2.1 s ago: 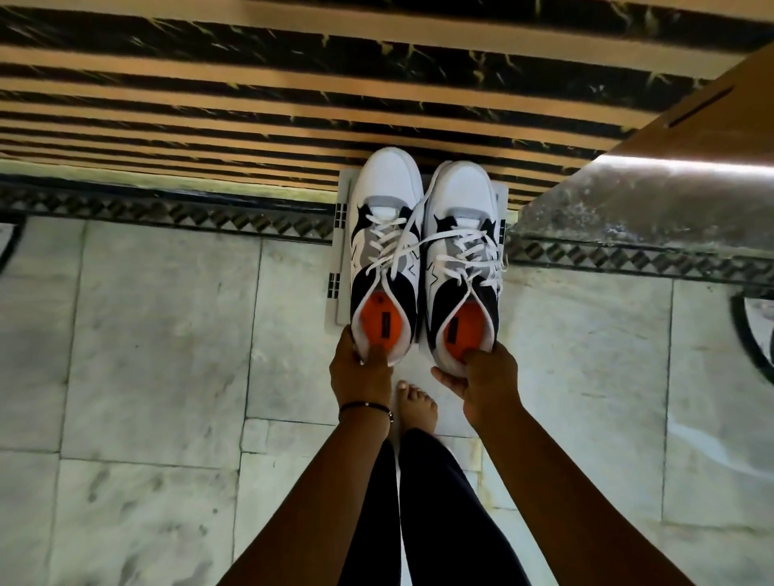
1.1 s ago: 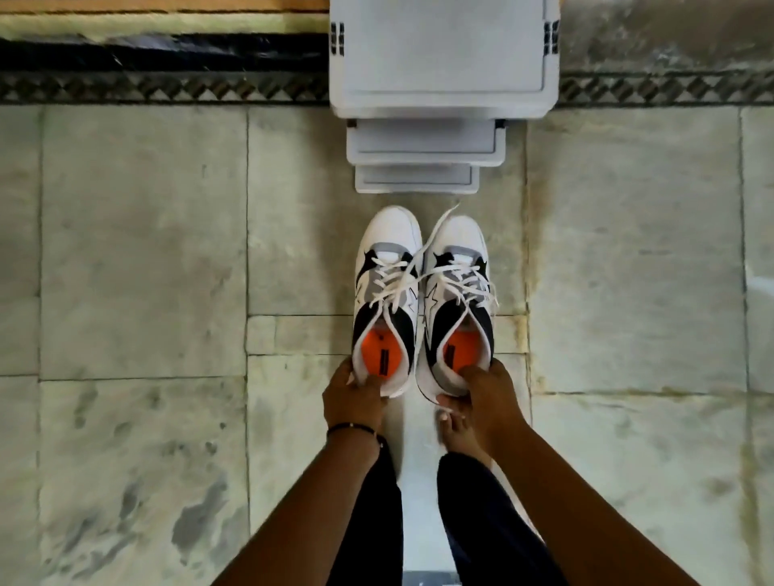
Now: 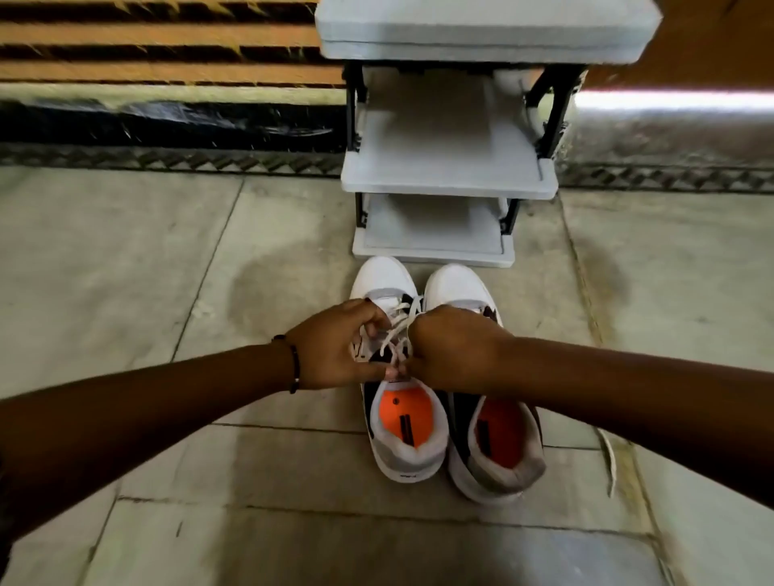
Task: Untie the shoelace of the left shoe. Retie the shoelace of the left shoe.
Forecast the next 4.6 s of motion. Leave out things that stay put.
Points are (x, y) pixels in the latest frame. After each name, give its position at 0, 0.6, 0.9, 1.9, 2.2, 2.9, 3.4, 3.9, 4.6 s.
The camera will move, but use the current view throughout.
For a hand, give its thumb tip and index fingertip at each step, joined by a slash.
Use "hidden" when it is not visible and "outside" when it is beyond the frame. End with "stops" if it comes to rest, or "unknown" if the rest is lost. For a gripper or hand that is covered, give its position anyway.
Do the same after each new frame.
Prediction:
white and black sneaker with orange insole: (397, 372) (396, 378) (393, 379) (382, 385) (388, 386) (387, 386) (388, 380) (389, 373) (390, 374)
left hand: (398, 373)/(394, 328) (402, 384)/(394, 334) (385, 379)/(386, 331) (397, 233)/(418, 243) (405, 299)/(415, 296) (393, 280)/(393, 308) (329, 246)/(342, 260) (269, 308)/(279, 320) (377, 343)/(378, 340)
right hand: (400, 359)/(427, 364) (411, 364)/(422, 343) (392, 366)/(404, 364) (373, 278)/(366, 293) (413, 248)/(407, 272) (397, 281)/(390, 271) (442, 235)/(437, 256) (492, 290)/(504, 307) (408, 339)/(406, 334)

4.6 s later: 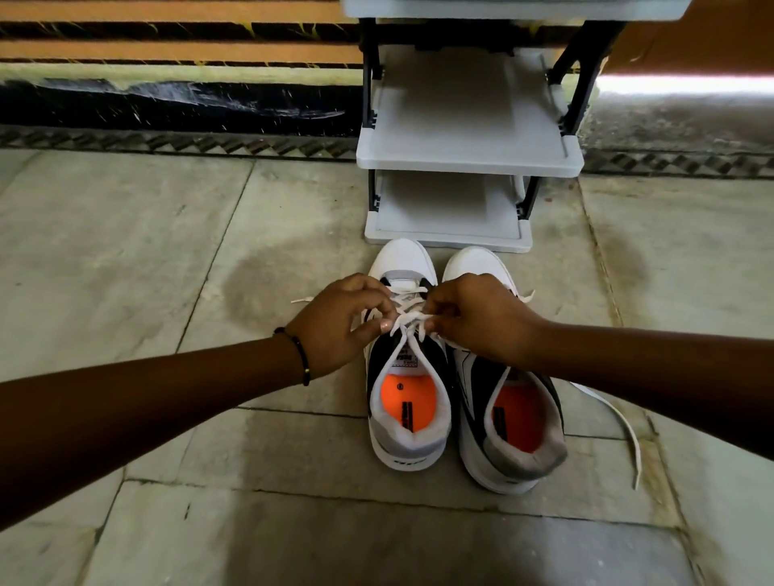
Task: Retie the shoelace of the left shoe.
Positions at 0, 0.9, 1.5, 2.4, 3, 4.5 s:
left hand: (394, 323)/(394, 321) (352, 325)/(340, 328) (393, 316)/(384, 337) (391, 311)/(410, 291) (405, 310)/(404, 306) (411, 317)/(404, 310)
right hand: (426, 319)/(423, 315) (465, 320)/(446, 325) (436, 325)/(436, 334) (426, 307)/(414, 291) (416, 301)/(402, 299) (420, 308)/(413, 312)

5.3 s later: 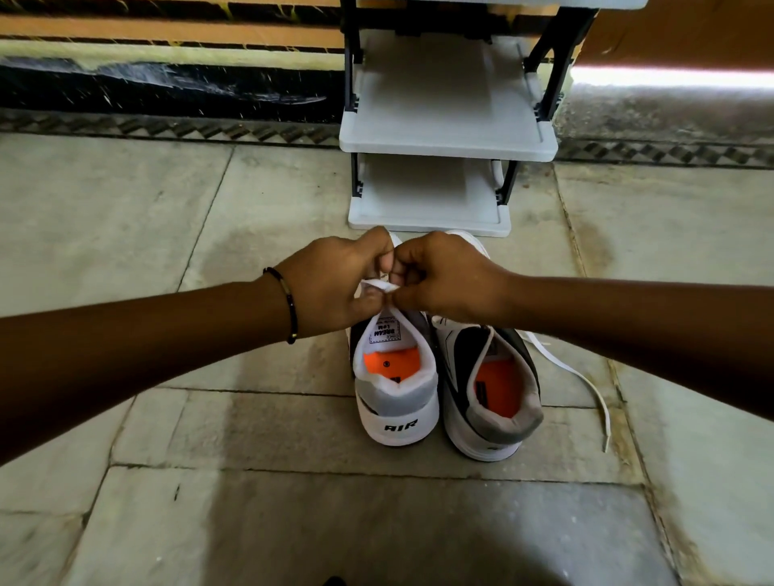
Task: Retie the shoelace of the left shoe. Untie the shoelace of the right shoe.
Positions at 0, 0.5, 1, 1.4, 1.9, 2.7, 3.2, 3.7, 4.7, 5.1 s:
white and black sneaker with orange insole: (392, 338) (373, 344) (372, 344) (368, 343) (368, 339) (371, 339) (374, 345) stops
left hand: (387, 292)/(387, 265) (378, 304)/(384, 297) (359, 301)/(368, 292) (331, 279)/(316, 277) (316, 292)/(296, 289) (353, 367)/(337, 290) (470, 340)/(458, 339) (469, 321)/(475, 265) (487, 300)/(496, 305) (513, 304)/(474, 309)
right hand: (384, 298)/(394, 292) (369, 309)/(382, 308) (364, 312)/(369, 306) (390, 320)/(367, 298) (400, 329)/(365, 312) (513, 337)/(530, 349) (503, 320)/(496, 323) (480, 324)/(470, 323) (491, 265)/(499, 294) (498, 286)/(500, 293)

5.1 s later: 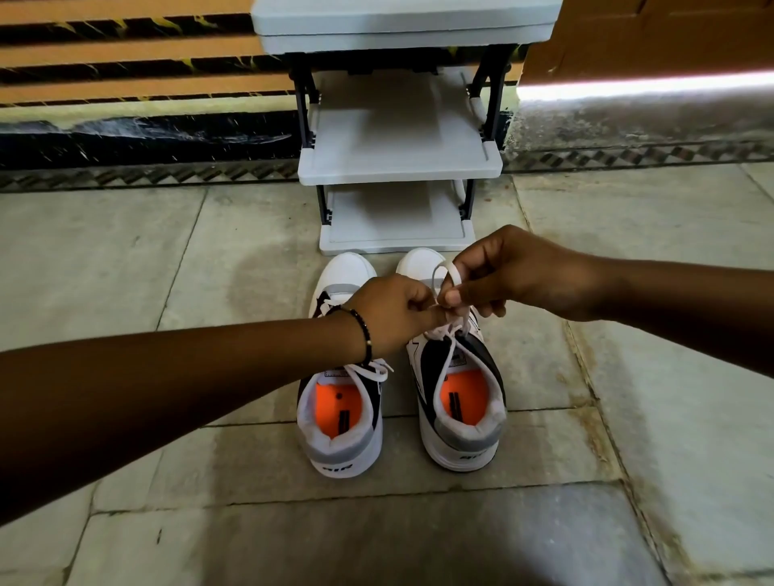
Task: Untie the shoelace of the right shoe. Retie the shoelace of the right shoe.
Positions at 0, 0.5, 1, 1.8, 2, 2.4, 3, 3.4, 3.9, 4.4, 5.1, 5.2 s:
left hand: (465, 314)/(434, 323) (393, 231)/(408, 256) (337, 269)/(336, 296) (421, 324)/(428, 326) (428, 322)/(435, 320) (405, 323)/(407, 324) (431, 312)/(430, 334) (424, 303)/(441, 300) (435, 310)/(458, 291) (441, 307)/(462, 289) (450, 317)/(440, 301) (446, 315)/(435, 304)
right hand: (446, 299)/(451, 305) (463, 241)/(466, 253) (517, 271)/(518, 279) (464, 329)/(462, 333) (478, 322)/(475, 325) (505, 323)/(494, 334) (472, 298)/(466, 312) (449, 278)/(436, 286) (451, 302)/(432, 316) (455, 310)/(431, 302) (452, 314)/(430, 314) (449, 327)/(427, 317)

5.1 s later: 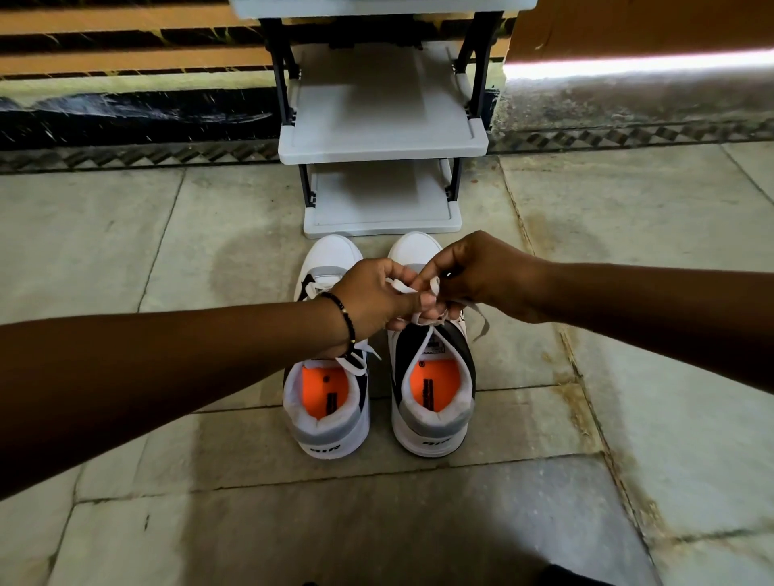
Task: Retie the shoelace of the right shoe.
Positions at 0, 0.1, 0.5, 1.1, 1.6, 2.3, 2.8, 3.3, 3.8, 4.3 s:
white and black sneaker with orange insole: (328, 350) (328, 350) (328, 350) (328, 350) (328, 350) (328, 350) (328, 350) (328, 350) (328, 350) (333, 332)
white and black sneaker with orange insole: (429, 344) (428, 344) (429, 344) (428, 343) (428, 342) (429, 345) (431, 347) (429, 344) (427, 347) (408, 328)
left hand: (436, 297)/(425, 282) (432, 296)/(420, 285) (428, 285)/(420, 282) (433, 283)/(432, 278) (440, 316)/(431, 288) (424, 293)/(437, 288) (413, 300)/(432, 286) (365, 298)/(387, 301) (334, 291)/(330, 260) (339, 362)/(328, 328)
right hand: (438, 294)/(416, 295) (435, 308)/(413, 298) (434, 289)/(428, 295) (441, 292)/(430, 290) (439, 297)/(419, 300) (437, 297)/(448, 294) (436, 287)/(454, 281) (490, 329)/(494, 326) (493, 334)/(496, 336) (416, 326)/(421, 325)

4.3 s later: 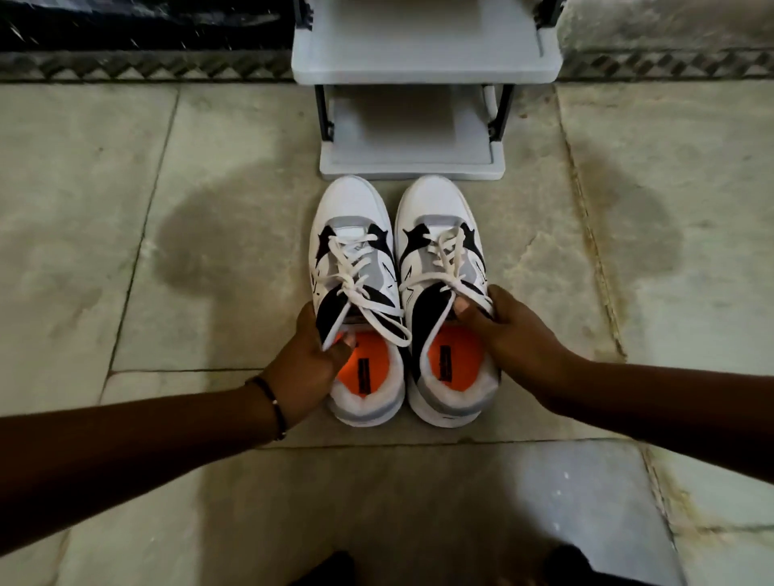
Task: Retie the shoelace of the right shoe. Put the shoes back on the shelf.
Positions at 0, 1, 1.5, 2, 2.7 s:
white and black sneaker with orange insole: (357, 300) hidden hidden hidden outside
white and black sneaker with orange insole: (444, 300) outside hidden outside outside

